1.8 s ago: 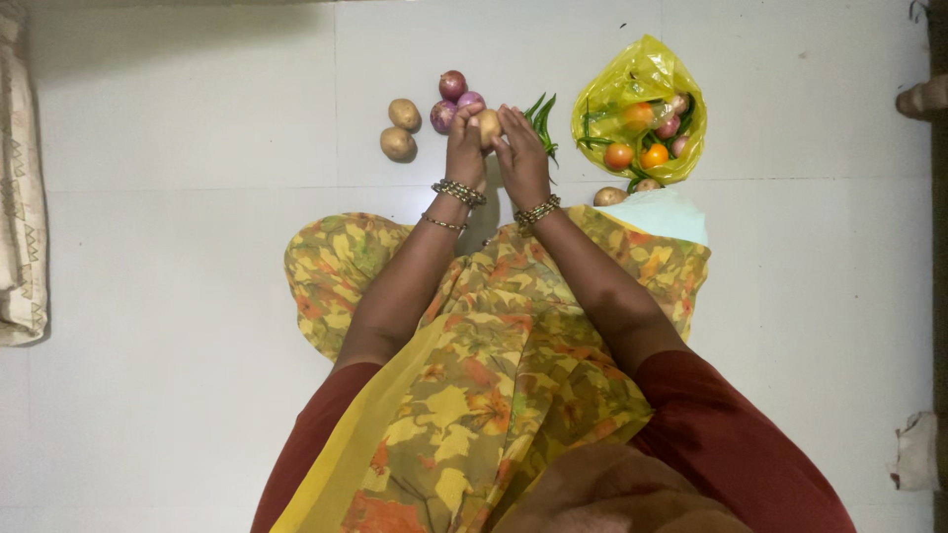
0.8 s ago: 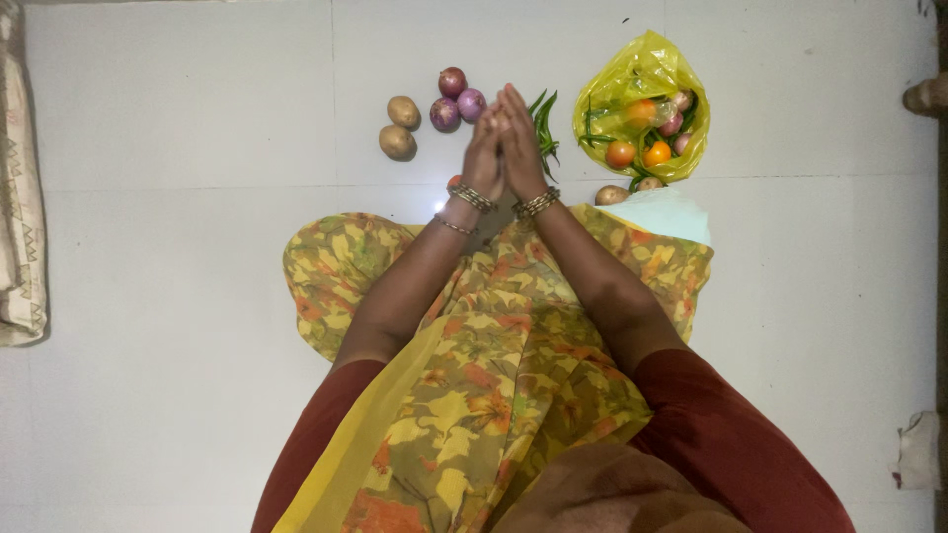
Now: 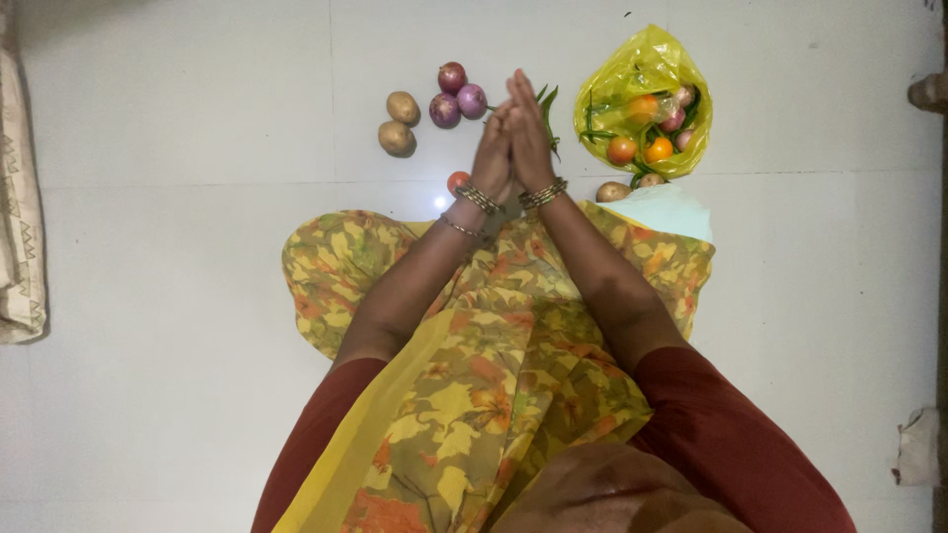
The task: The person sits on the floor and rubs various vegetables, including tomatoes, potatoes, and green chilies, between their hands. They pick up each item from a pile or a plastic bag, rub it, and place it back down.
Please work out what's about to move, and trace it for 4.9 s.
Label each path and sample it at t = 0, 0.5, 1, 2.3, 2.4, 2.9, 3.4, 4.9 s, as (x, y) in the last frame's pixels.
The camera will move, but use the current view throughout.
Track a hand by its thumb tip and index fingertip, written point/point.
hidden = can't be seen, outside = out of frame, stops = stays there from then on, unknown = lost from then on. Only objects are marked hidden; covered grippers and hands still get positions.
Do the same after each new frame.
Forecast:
light brown potato: (507, 114) (503, 113) (507, 116) (486, 98) (480, 99) (535, 140) (473, 101) (536, 138)
left hand: (510, 117)/(519, 101) (491, 111)/(514, 100) (510, 123)/(511, 97) (466, 98)/(480, 80) (463, 96)/(475, 79) (531, 123)/(541, 117) (459, 83)/(478, 73) (541, 146)/(542, 111)
right hand: (514, 106)/(508, 79) (506, 116)/(513, 72) (515, 111)/(516, 74) (486, 132)/(478, 101) (482, 136)/(474, 108) (540, 92)/(516, 83) (480, 150)/(479, 100) (553, 92)/(548, 60)

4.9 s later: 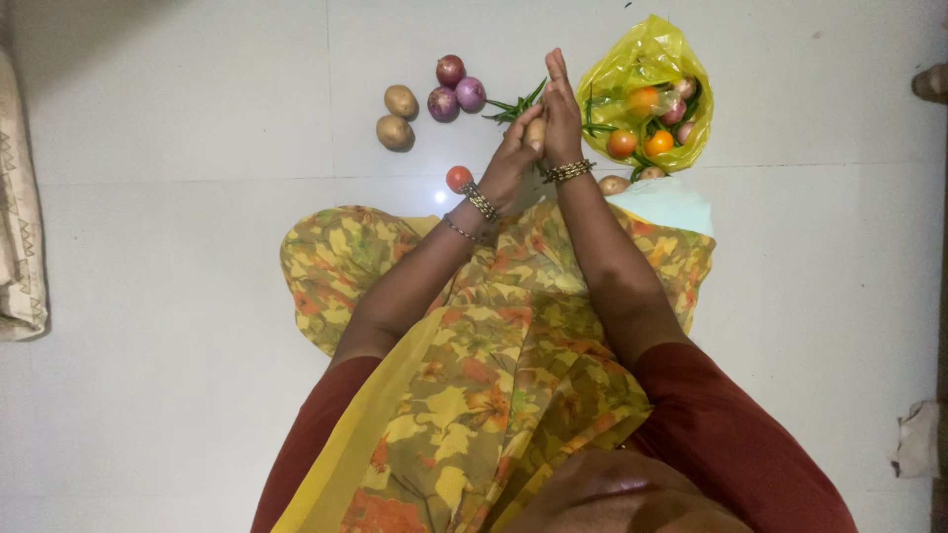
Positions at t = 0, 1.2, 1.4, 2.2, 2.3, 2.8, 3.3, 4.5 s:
light brown potato: (535, 133) (527, 134) (494, 115) (539, 143) (532, 139) (478, 100) (524, 136) (497, 116)
left hand: (540, 141)/(541, 106) (532, 135)/(536, 111) (479, 105)/(497, 93) (539, 144)/(545, 116) (533, 138)/(535, 115) (457, 90)/(479, 85) (519, 116)/(531, 116) (487, 95)/(491, 96)
right hand: (552, 87)/(546, 54) (541, 89)/(537, 68) (499, 117)/(499, 84) (560, 79)/(549, 66) (557, 82)/(549, 66) (481, 142)/(474, 105) (529, 99)/(512, 85) (497, 111)/(492, 90)

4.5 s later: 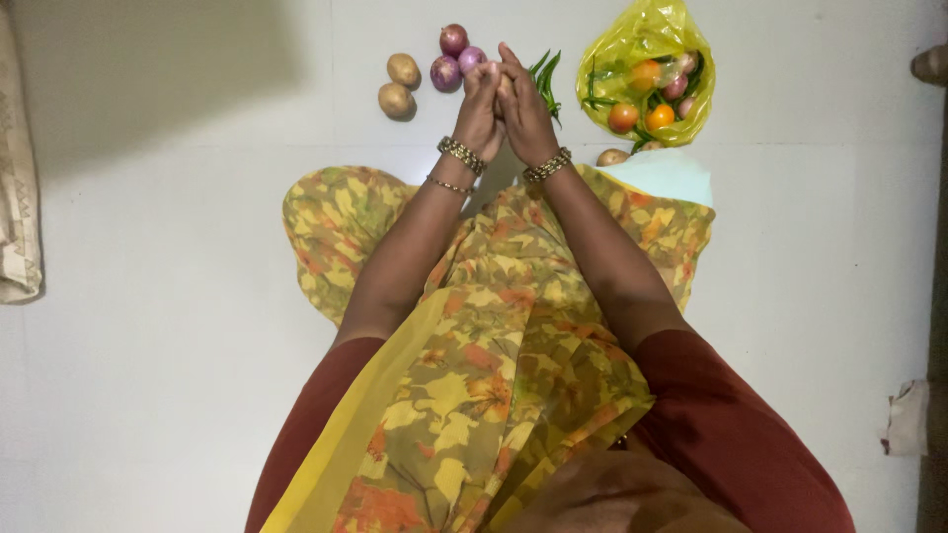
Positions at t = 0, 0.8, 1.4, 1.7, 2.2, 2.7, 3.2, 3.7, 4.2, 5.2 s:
light brown potato: (501, 87) (532, 80) (524, 75) (520, 73) (513, 78) (500, 74) (487, 70) (543, 104) (483, 59) (487, 72)
left hand: (490, 63)/(494, 65) (514, 52)/(529, 39) (512, 67)/(530, 60) (523, 73)/(525, 52) (515, 75)/(524, 59) (500, 71)/(521, 55) (458, 53)/(493, 37) (549, 101)/(550, 75) (470, 48)/(481, 34) (469, 53)/(483, 44)
right hand: (500, 81)/(496, 58) (532, 29)/(530, 40) (521, 63)/(515, 42) (528, 56)/(530, 28) (523, 67)/(535, 29) (512, 73)/(508, 48) (490, 104)/(483, 65) (572, 44)/(569, 14) (481, 120)/(488, 65) (489, 95)/(489, 59)

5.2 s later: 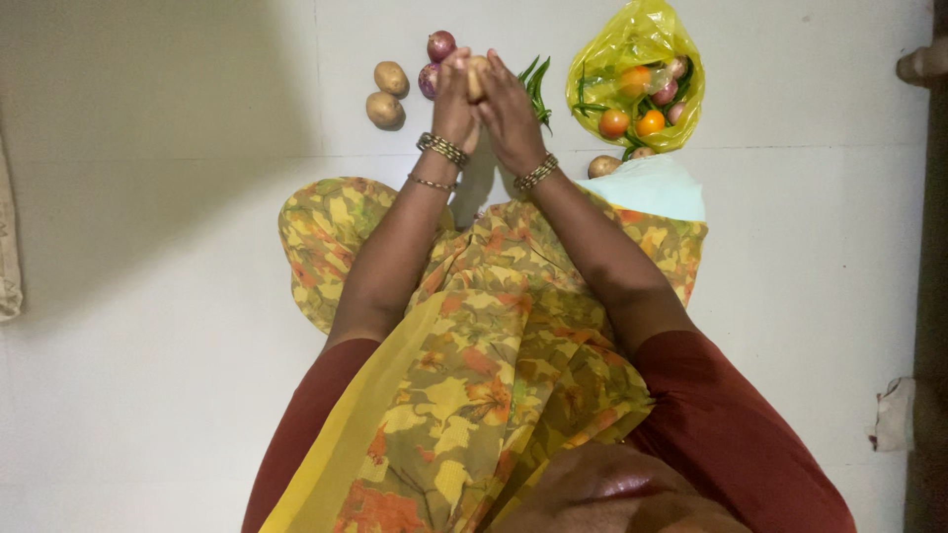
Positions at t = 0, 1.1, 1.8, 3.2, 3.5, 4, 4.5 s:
light brown potato: (476, 77) (487, 97) (528, 112) (465, 76) (469, 83) (475, 95) (482, 106)
left hand: (458, 59)/(472, 51) (476, 71)/(492, 73) (535, 109)/(535, 85) (445, 64)/(465, 52) (480, 81)/(500, 69) (508, 101)/(509, 88) (458, 74)/(491, 76)
right hand: (477, 100)/(477, 64) (490, 100)/(482, 71) (549, 61)/(531, 46) (470, 119)/(466, 75) (493, 96)/(485, 59) (520, 69)/(514, 47) (481, 108)/(474, 65)

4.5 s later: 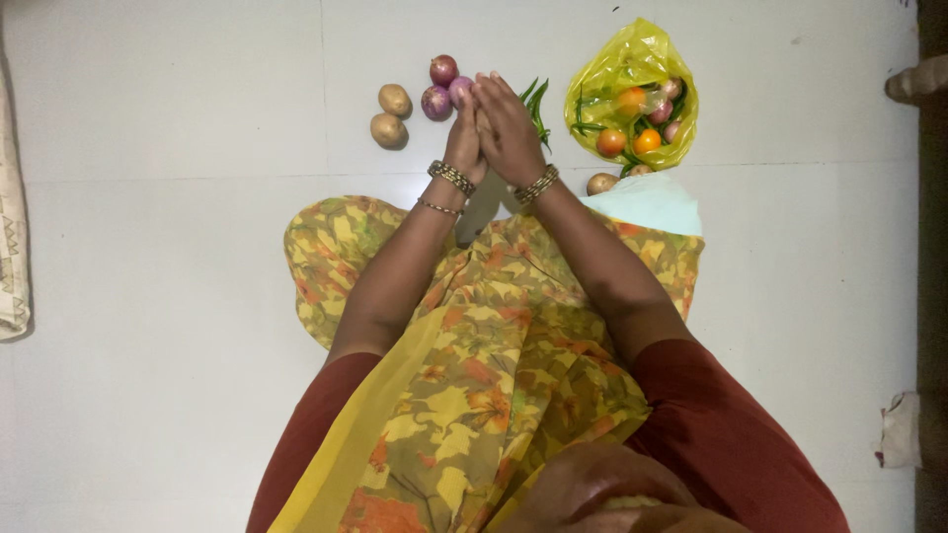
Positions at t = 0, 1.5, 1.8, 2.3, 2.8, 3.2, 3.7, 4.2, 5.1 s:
light brown potato: (483, 121) (504, 119) (469, 112) (479, 113) (488, 114) (522, 131) (466, 93) (529, 137) (492, 127)
left hand: (460, 90)/(492, 92) (506, 110)/(511, 107) (459, 89)/(477, 84) (502, 114)/(516, 103) (474, 102)/(488, 89) (522, 127)/(529, 111) (445, 86)/(468, 70) (528, 129)/(529, 108) (456, 102)/(501, 118)
right hand: (482, 123)/(474, 82) (511, 91)/(484, 97) (472, 124)/(472, 86) (510, 98)/(510, 72) (486, 110)/(483, 83) (532, 78)/(519, 67) (473, 133)/(471, 92) (560, 70)/(562, 46) (485, 150)/(481, 103)

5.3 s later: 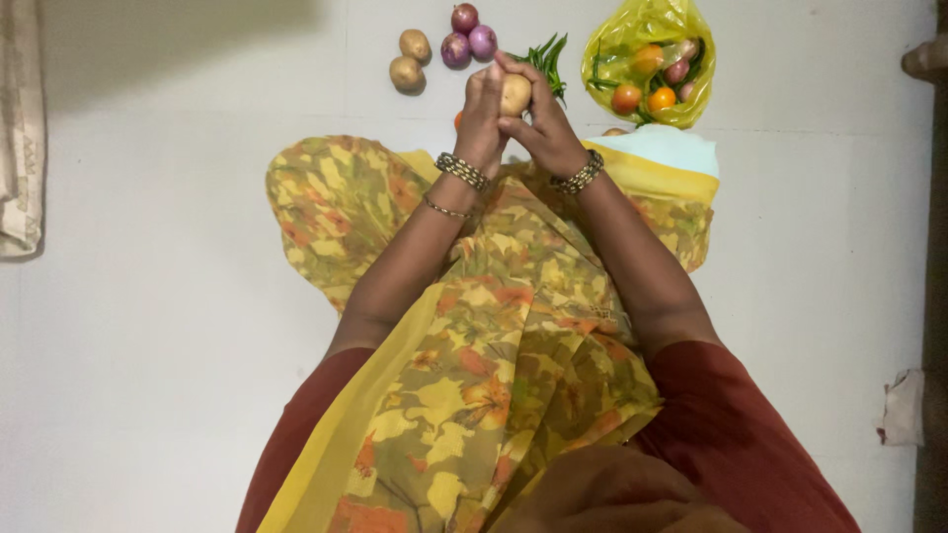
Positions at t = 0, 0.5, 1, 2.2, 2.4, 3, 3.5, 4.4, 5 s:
light brown potato: (512, 95) (527, 107) (546, 114) (515, 45) (518, 58) (473, 38) (540, 70) (547, 72) (523, 57)
left hand: (488, 70)/(505, 74) (534, 101)/(533, 79) (554, 107)/(548, 92) (521, 29)/(519, 31) (523, 42)/(525, 44) (459, 20)/(477, 11) (536, 57)/(544, 36) (551, 78)/(555, 46) (459, 16)/(493, 15)
right hand: (497, 123)/(505, 62) (533, 110)/(524, 84) (570, 99)/(558, 81) outside (535, 10)/(502, 26) (479, 66)/(479, 28) (575, 5)/outside (568, 5)/outside (483, 51)/(472, 22)

